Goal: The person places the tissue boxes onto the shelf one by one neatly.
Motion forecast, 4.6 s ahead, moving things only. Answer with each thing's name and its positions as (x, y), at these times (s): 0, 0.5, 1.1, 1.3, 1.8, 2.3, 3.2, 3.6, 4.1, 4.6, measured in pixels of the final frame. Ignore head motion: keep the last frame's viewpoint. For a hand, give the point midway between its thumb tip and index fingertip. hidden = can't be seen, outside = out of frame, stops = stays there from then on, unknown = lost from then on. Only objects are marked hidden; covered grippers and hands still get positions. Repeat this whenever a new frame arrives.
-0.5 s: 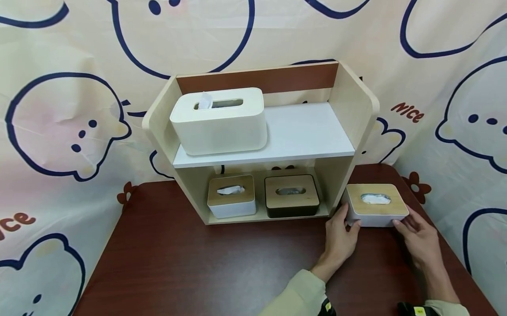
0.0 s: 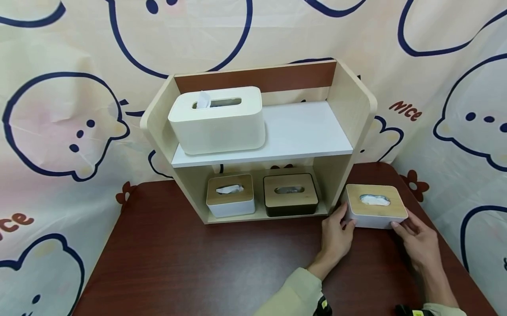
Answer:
rectangular white tissue box with bamboo lid: (375, 205) (376, 213) (374, 221) (370, 224) (348, 231) (326, 230) (307, 215) (308, 207) (313, 191) (318, 164)
left hand: (346, 209) (346, 215) (342, 223) (338, 225) (317, 233) (295, 235) (273, 223) (272, 216) (274, 202) (275, 176)
right hand: (395, 213) (399, 221) (398, 230) (393, 234) (371, 241) (345, 241) (328, 225) (330, 215) (339, 201) (346, 174)

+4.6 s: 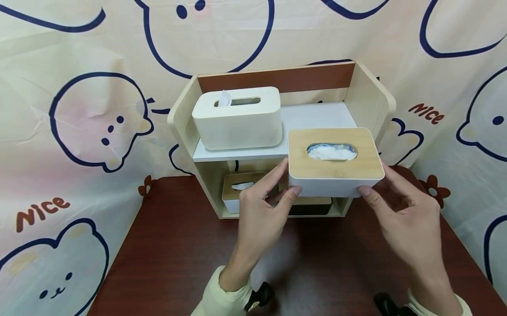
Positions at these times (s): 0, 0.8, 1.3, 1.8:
rectangular white tissue box with bamboo lid: (334, 162) (333, 124) (330, 118) (329, 116)
left hand: (291, 172) (291, 132) (291, 123) (291, 117)
right hand: (362, 173) (358, 128) (354, 118) (351, 115)

